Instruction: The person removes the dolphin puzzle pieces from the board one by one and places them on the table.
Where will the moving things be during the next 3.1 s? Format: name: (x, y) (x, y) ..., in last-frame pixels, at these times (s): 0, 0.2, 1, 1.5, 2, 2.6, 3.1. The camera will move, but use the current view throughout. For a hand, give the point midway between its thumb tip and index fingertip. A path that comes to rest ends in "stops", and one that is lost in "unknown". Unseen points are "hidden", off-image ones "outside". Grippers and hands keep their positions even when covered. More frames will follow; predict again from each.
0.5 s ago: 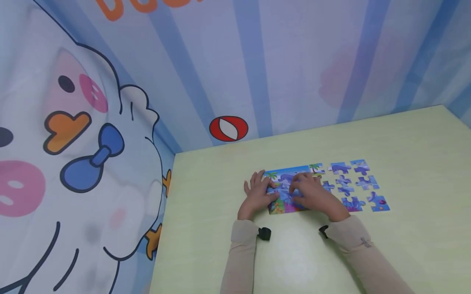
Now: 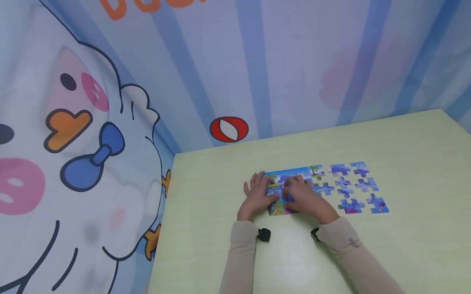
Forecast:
green and blue corner puzzle piece: (277, 207) (277, 207) (278, 203) (291, 193) (316, 194) (327, 206) (327, 206)
right hand: (280, 199) (279, 199) (283, 198) (293, 194) (317, 196) (328, 207) (328, 207)

